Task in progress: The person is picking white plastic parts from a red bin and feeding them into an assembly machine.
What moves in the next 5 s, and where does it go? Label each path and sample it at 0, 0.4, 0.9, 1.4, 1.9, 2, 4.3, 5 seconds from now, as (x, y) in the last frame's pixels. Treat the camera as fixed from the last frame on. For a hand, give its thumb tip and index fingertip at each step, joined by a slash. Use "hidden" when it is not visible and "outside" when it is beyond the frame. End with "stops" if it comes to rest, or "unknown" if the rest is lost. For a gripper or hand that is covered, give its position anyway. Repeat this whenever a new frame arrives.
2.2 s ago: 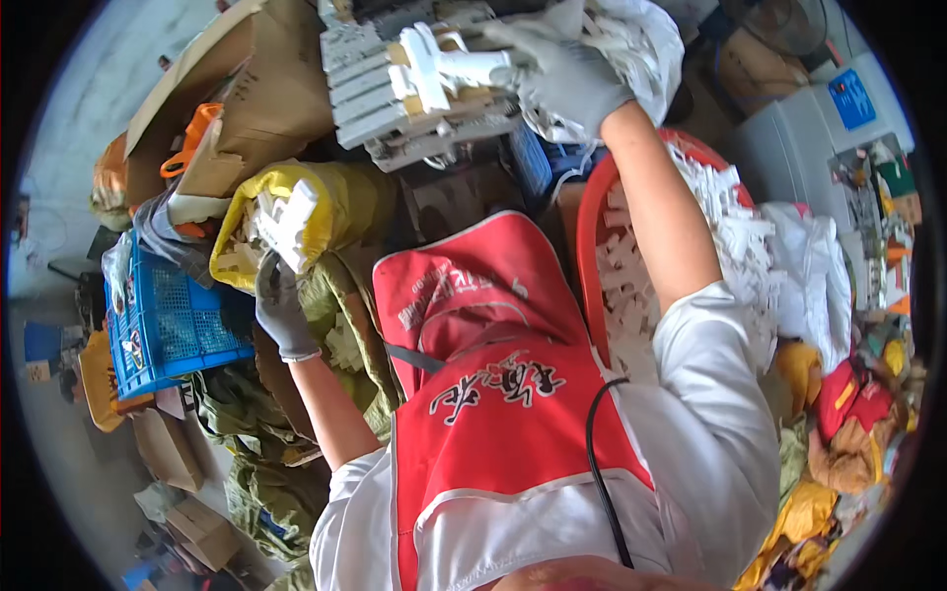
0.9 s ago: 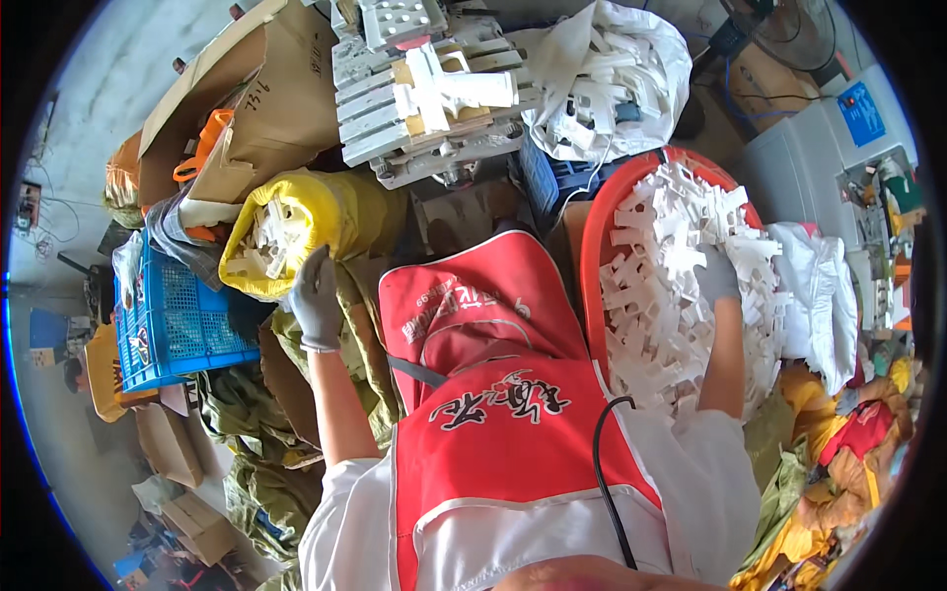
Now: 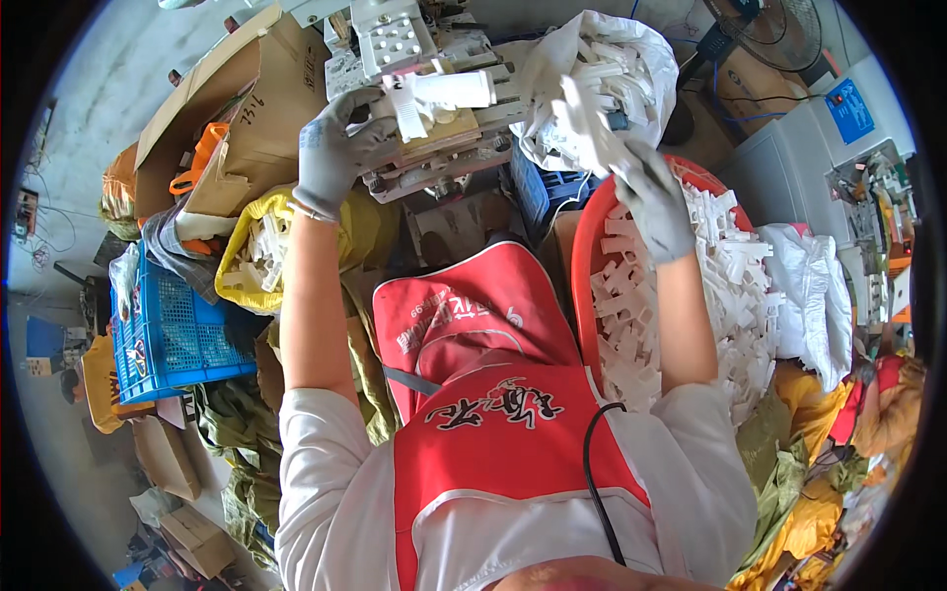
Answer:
white plastic toy gun shell: (429, 96) (311, 222) hidden hidden hidden hidden hidden hidden
white plastic toy gun shell: (590, 130) (444, 104) (442, 102) (442, 102) (442, 102) (442, 102) hidden hidden
white plastic toy gun shell: hidden hidden hidden hidden (640, 229) (637, 224) (440, 104) (440, 104)
white plastic toy gun shell: hidden hidden hidden hidden hidden hidden (660, 260) (639, 266)
left hand: (383, 121)/(377, 96) (297, 260)/(283, 247) (296, 339)/(289, 336) (328, 314)/(327, 308) (321, 249)/(317, 234) (323, 236)/(319, 219) (317, 308)/(313, 303) (330, 188)/(329, 171)
right hand: (631, 169)/(624, 142) (483, 111)/(472, 85) (589, 267)/(588, 257) (645, 224)/(671, 233) (631, 257)/(640, 243) (628, 256)/(637, 240) (669, 284)/(670, 261) (661, 283)/(653, 257)

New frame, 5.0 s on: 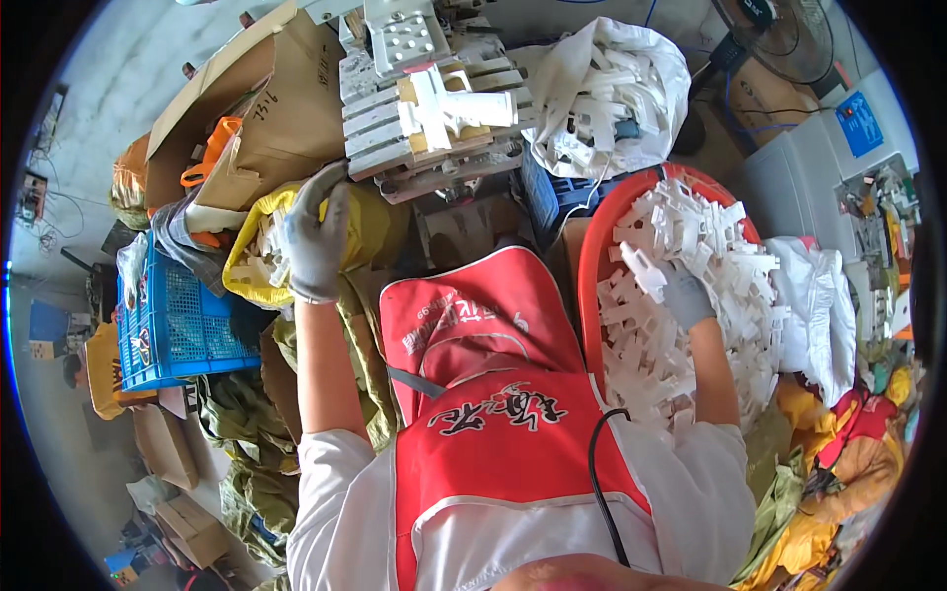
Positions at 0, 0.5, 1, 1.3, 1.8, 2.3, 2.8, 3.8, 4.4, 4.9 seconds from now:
white plastic toy gun shell: (451, 108) (456, 113) (392, 120) (291, 257) hidden hidden hidden hidden hidden hidden
white plastic toy gun shell: (645, 272) (647, 238) (526, 102) (452, 107) (450, 107) (450, 107) (450, 107) (457, 109) (308, 204) (307, 309)
white plastic toy gun shell: hidden hidden hidden hidden hidden hidden hidden (628, 191) (449, 104) (455, 108)
left hand: (340, 187)/(338, 170) (409, 134)/(401, 97) (358, 164)/(342, 134) (288, 297)/(273, 283) (306, 358)/(304, 354) (328, 316)/(324, 310) (329, 311)/(327, 304) (411, 131)/(408, 97) (295, 244)/(283, 231) (292, 337)/(286, 331)
right hand: (667, 290)/(660, 264) (671, 271)/(676, 247) (592, 130)/(587, 106) (495, 117)/(478, 98) (619, 274)/(620, 264) (697, 257)/(709, 247) (673, 248)/(688, 234) (651, 230)/(653, 205) (498, 113)/(483, 88) (581, 268)/(581, 256)

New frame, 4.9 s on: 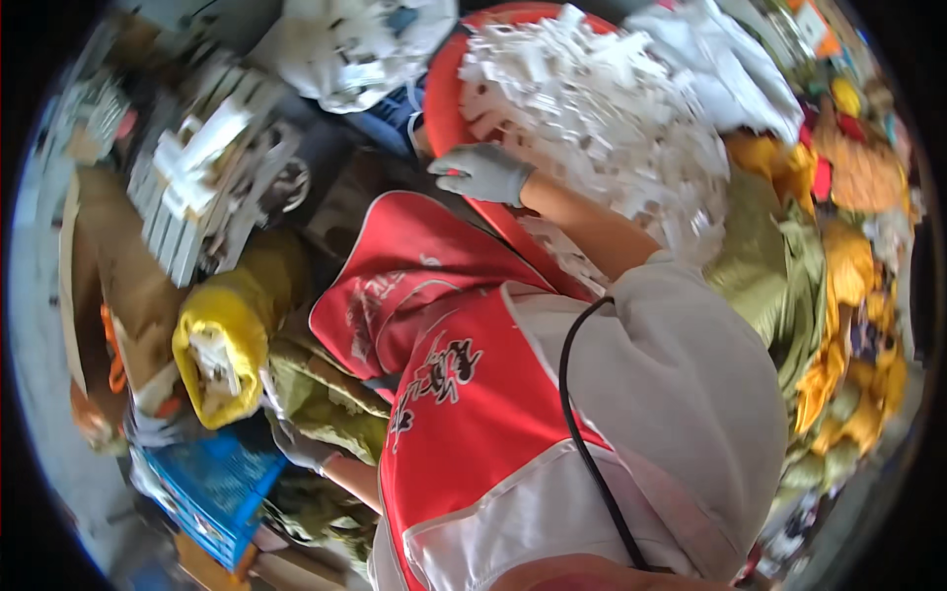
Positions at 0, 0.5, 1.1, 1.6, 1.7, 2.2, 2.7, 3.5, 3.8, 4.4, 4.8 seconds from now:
white plastic toy gun shell: (198, 157) (198, 157) (198, 157) (204, 164) (200, 161) (155, 218) (224, 383) hidden hidden hidden hidden
white plastic toy gun shell: hidden hidden (485, 121) (472, 104) (457, 73) (238, 80) (206, 157) stops
left hand: (280, 424)/(274, 422) (276, 378)/(270, 374) (196, 326)/(185, 315) (197, 206)/(172, 185) (196, 205)/(173, 185) (172, 263)/(150, 254) (256, 406)/(246, 401) (289, 397)/(286, 392) (293, 397)/(291, 390) (281, 378)/(276, 373) (194, 307)/(182, 295)
right hand: (446, 177)/(440, 165) (605, 130)/(596, 121) (524, 117)/(511, 96) (524, 101)/(513, 85) (509, 79)/(496, 65) (313, 41)/(293, 35) (245, 121)/(213, 113) (505, 85)/(502, 64) (490, 113)/(493, 97) (537, 148)/(526, 139) (553, 166)/(536, 148)

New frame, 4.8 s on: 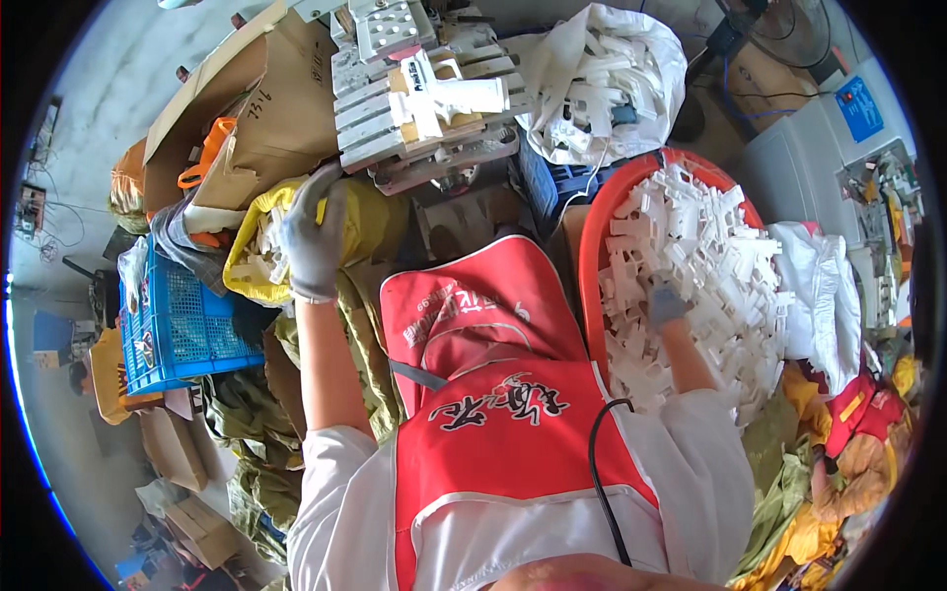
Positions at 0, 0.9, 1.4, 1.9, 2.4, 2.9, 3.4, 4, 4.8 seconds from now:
white plastic toy gun shell: (444, 96) (317, 167) (298, 286) hidden hidden hidden hidden hidden hidden
white plastic toy gun shell: hidden (456, 85) (464, 98) (464, 98) (464, 98) (464, 98) (446, 92) (295, 235) hidden
white plastic toy gun shell: hidden hidden hidden hidden hidden (672, 260) (682, 241) (453, 90) (423, 85)
left hand: (339, 188)/(335, 170) (300, 210)/(288, 194) (297, 323)/(290, 316) (323, 322)/(320, 315) (329, 316)/(329, 310) (334, 242)/(333, 228) (411, 114)/(405, 91) (290, 275)/(282, 263) (310, 326)/(307, 320)
right hand: (650, 304)/(647, 281) (516, 100)/(504, 78) (584, 140)/(580, 120) (653, 236)/(659, 222) (661, 213)/(667, 195) (686, 254)/(690, 248) (701, 257)/(698, 240) (508, 97)/(485, 78) (674, 285)/(683, 272)

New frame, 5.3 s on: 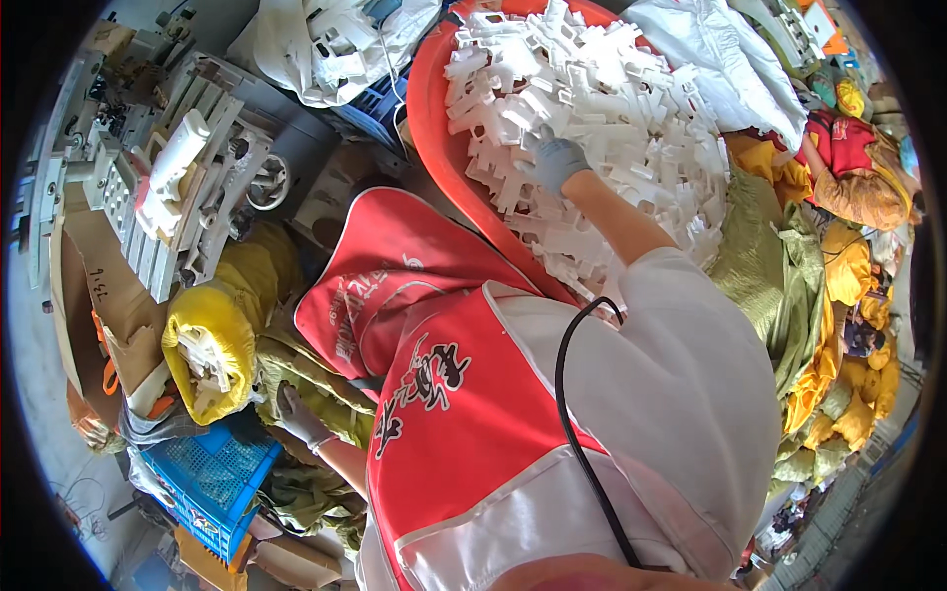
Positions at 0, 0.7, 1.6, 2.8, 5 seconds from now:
white plastic toy gun shell: (170, 171) (170, 171) (137, 160) hidden hidden
white plastic toy gun shell: hidden hidden outside (185, 156) (185, 156)
left hand: (283, 388)/(282, 383) (277, 380)/(274, 372) (124, 250)/(110, 240) (266, 386)/(260, 382) (271, 416)/(266, 414)
right hand: (532, 150)/(538, 130) (540, 103)/(527, 93) outside (507, 107)/(501, 91) (509, 155)/(503, 149)

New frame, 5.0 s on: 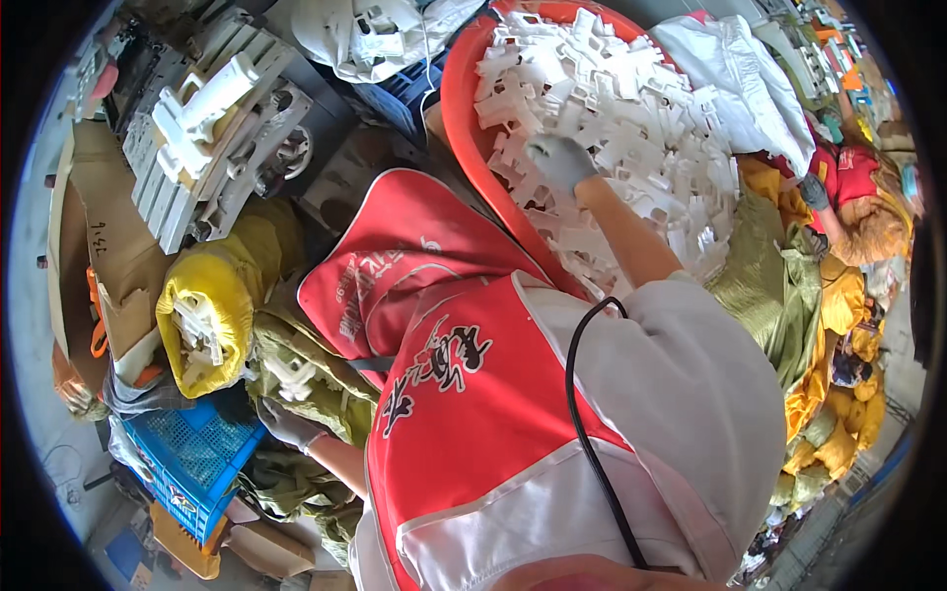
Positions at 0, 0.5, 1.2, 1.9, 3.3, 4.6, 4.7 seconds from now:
white plastic toy gun shell: (200, 115) (200, 115) (200, 115) (126, 178) hidden hidden hidden
white plastic toy gun shell: hidden (557, 144) (559, 138) (276, 35) (225, 103) (191, 282) (202, 324)
white plastic toy gun shell: hidden hidden hidden hidden (536, 136) (192, 105) (196, 121)
left hand: (264, 396)/(259, 393) (264, 379)/(260, 373) (204, 314)/(194, 302) (142, 232)/(128, 227) (253, 353)/(248, 345) (193, 344)/(181, 341) (212, 375)/(202, 371)
right hand: (532, 153)/(526, 147) (585, 115)/(571, 112) (579, 171)/(578, 141) (316, 44)/(285, 17) (556, 146)/(553, 124) (242, 85)/(206, 72) (238, 94)/(201, 91)

